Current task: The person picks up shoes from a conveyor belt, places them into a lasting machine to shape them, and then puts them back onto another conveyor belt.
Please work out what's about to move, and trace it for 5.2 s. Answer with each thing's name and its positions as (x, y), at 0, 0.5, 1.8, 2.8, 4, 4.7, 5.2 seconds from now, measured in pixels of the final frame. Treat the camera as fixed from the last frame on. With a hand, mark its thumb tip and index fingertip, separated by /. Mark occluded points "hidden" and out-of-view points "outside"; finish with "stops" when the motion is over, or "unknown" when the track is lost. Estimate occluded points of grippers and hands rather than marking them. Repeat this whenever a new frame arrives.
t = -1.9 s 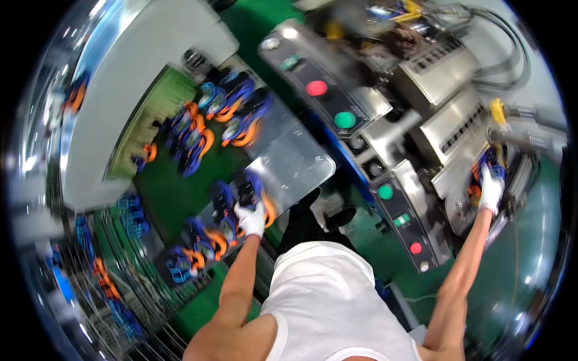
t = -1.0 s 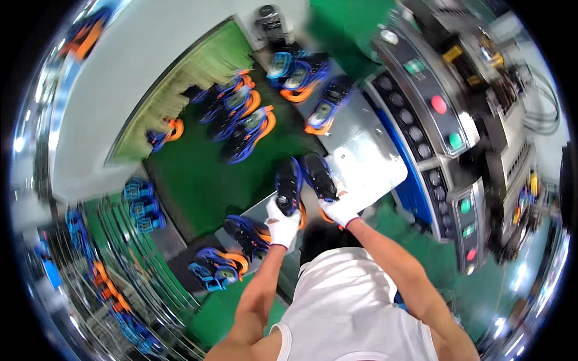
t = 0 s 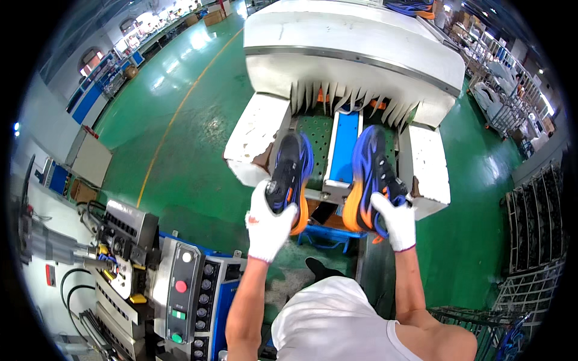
black, blue and orange sneaker: (372, 180) (375, 129) hidden hidden hidden hidden hidden
black, blue and orange sneaker: (292, 180) (307, 110) hidden hidden hidden hidden hidden
black, blue and orange sneaker: (115, 359) (115, 359) (115, 359) (115, 359) outside outside outside
black, blue and orange sneaker: hidden hidden outside (148, 333) (143, 336) (135, 339) (132, 348)
left hand: (292, 206)/(270, 183) (319, 139)/(304, 124) outside outside outside outside outside
right hand: (374, 197)/(380, 185) (370, 111)/(383, 106) outside (164, 331)/(155, 326) (155, 335)/(145, 323) (131, 341)/(132, 338) (128, 356)/(125, 349)

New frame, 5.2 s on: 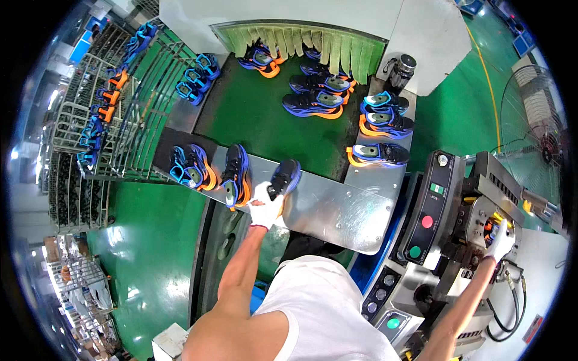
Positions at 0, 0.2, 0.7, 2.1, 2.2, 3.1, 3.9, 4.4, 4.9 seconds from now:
black, blue and orange sneaker: outside outside outside outside outside outside (303, 193) (314, 198) (322, 200)
black, blue and orange sneaker: (283, 182) (269, 173) (270, 175) (270, 175) (270, 175) (270, 175) (270, 175) (270, 175) (276, 176)
black, blue and orange sneaker: (494, 232) (510, 239) (510, 239) (510, 239) (510, 239) (510, 239) (510, 239) (510, 239) hidden
black, blue and orange sneaker: (260, 61) (260, 61) (260, 61) (353, 328) (345, 343) outside (429, 353) outside outside
left hand: (280, 197)/(268, 186) (272, 190)/(260, 177) (265, 69)/(254, 55) outside/(424, 360) outside (423, 359)/(430, 354) (304, 190)/(288, 174) (311, 197)/(296, 177) (273, 197)/(267, 170)
right hand: (505, 219)/(505, 223) (435, 241)/(467, 237) (389, 272)/(417, 271) (334, 358)/(349, 348) outside outside (433, 343)/(430, 347) (382, 293)/(406, 305) (293, 216)/(325, 214)

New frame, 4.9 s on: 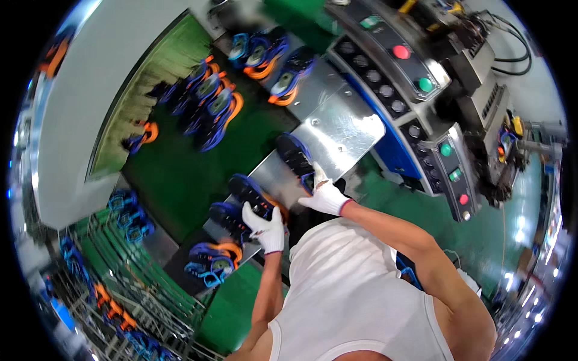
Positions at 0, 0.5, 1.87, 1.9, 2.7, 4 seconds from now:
black, blue and orange sneaker: (297, 162) (308, 172) (430, 353) (430, 352) hidden (504, 299)
black, blue and orange sneaker: (256, 197) (273, 169) (451, 329) (453, 328) hidden hidden
black, blue and orange sneaker: (219, 120) (219, 120) hidden hidden (214, 127) (377, 94)
left hand: (274, 209)/(246, 204) (283, 188)/(265, 176) (443, 326)/(458, 320) (444, 328)/(459, 322) (225, 157)/(202, 148) (375, 95)/(377, 92)
right hand: (301, 197)/(313, 164) (302, 184)/(312, 184) (424, 347)/(415, 356) (424, 350)/outside (387, 208)/(394, 203) (352, 132)/(358, 120)

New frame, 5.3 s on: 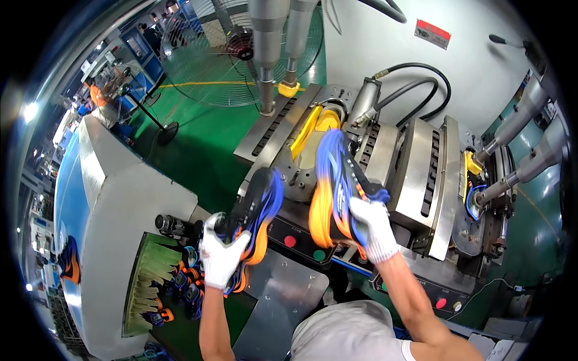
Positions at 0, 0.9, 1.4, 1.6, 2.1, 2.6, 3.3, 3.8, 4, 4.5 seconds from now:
black, blue and orange sneaker: (253, 223) (242, 341) (246, 350) (253, 348) (256, 343) stops
black, blue and orange sneaker: (341, 190) (329, 131) (271, 207) (271, 207) (271, 207) hidden hidden hidden hidden hidden
left hand: (247, 236)/(227, 219) (255, 339)/(246, 346) (253, 343)/(249, 342) (232, 334)/(240, 334) (263, 337)/(260, 336) outside outside outside outside outside
right hand: (352, 204)/(350, 193) (325, 115)/(326, 117) (332, 258)/(321, 232) (314, 277)/(311, 248) (324, 320)/(330, 297) (356, 318)/(358, 300) (351, 324)/(354, 307) (352, 327)/(355, 310) unknown

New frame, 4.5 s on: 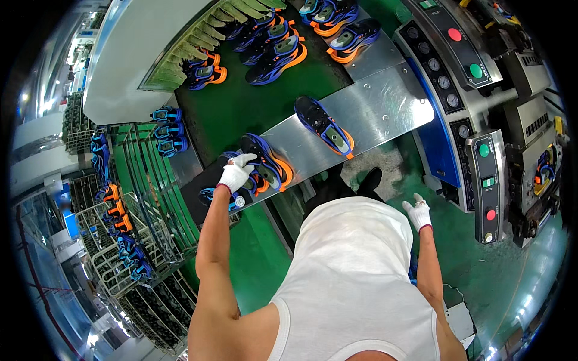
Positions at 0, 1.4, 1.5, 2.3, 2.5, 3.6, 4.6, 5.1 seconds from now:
black, blue and orange sneaker: (267, 162) (312, 118) stops
black, blue and orange sneaker: (545, 170) (545, 170) (545, 170) (545, 170) (545, 170) (545, 174) (484, 132) (388, 102)
black, blue and orange sneaker: (207, 76) (207, 76) (207, 76) (229, 88) (241, 86) (495, 253) (544, 167) (540, 180)
left hand: (252, 168)/(254, 158) (317, 144)/(306, 126) (303, 136)/(291, 120) (208, 83)/(216, 89) (211, 78)/(230, 84) (543, 180)/(543, 155) (472, 134)/(472, 107) (388, 118)/(372, 100)
right hand: (404, 203)/(415, 195) (367, 137)/(384, 117) (359, 139)/(377, 119) (337, 135)/(363, 120) (338, 126)/(361, 112) (474, 264)/(484, 252) (544, 161)/(543, 165) (541, 169)/(543, 172)

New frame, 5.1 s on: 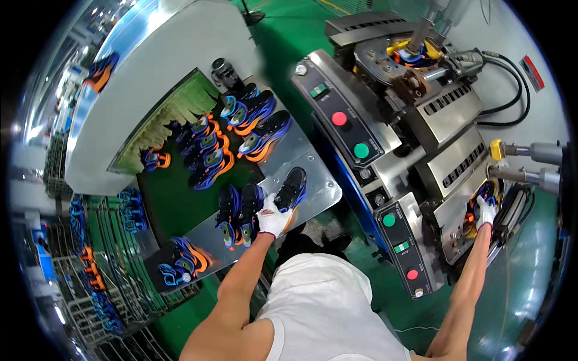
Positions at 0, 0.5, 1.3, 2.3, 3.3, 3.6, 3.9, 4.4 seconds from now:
black, blue and orange sneaker: (413, 56) (413, 56) (413, 56) (413, 56) (386, 70) (384, 54) (279, 106) (229, 207)
black, blue and orange sneaker: (289, 194) (290, 193) (277, 160) stops
black, blue and orange sneaker: (480, 206) (493, 207) stops
black, blue and orange sneaker: (211, 170) (211, 170) (211, 170) (215, 183) (404, 206) (403, 182) (384, 70) (398, 82)
left hand: (290, 209)/(275, 195) (293, 210)/(281, 189) (244, 162)/(236, 152) (180, 158)/(188, 158) (393, 70)/(385, 49) (378, 49)/(367, 28) (261, 118)/(247, 95) (217, 214)/(199, 209)
right hand: (480, 194)/(484, 194) (372, 227)/(399, 205) (358, 255)/(379, 242) (273, 212)/(286, 184) (423, 227)/(425, 203) (414, 204)/(418, 188) (396, 62)/(401, 57) (397, 64)/(399, 66)

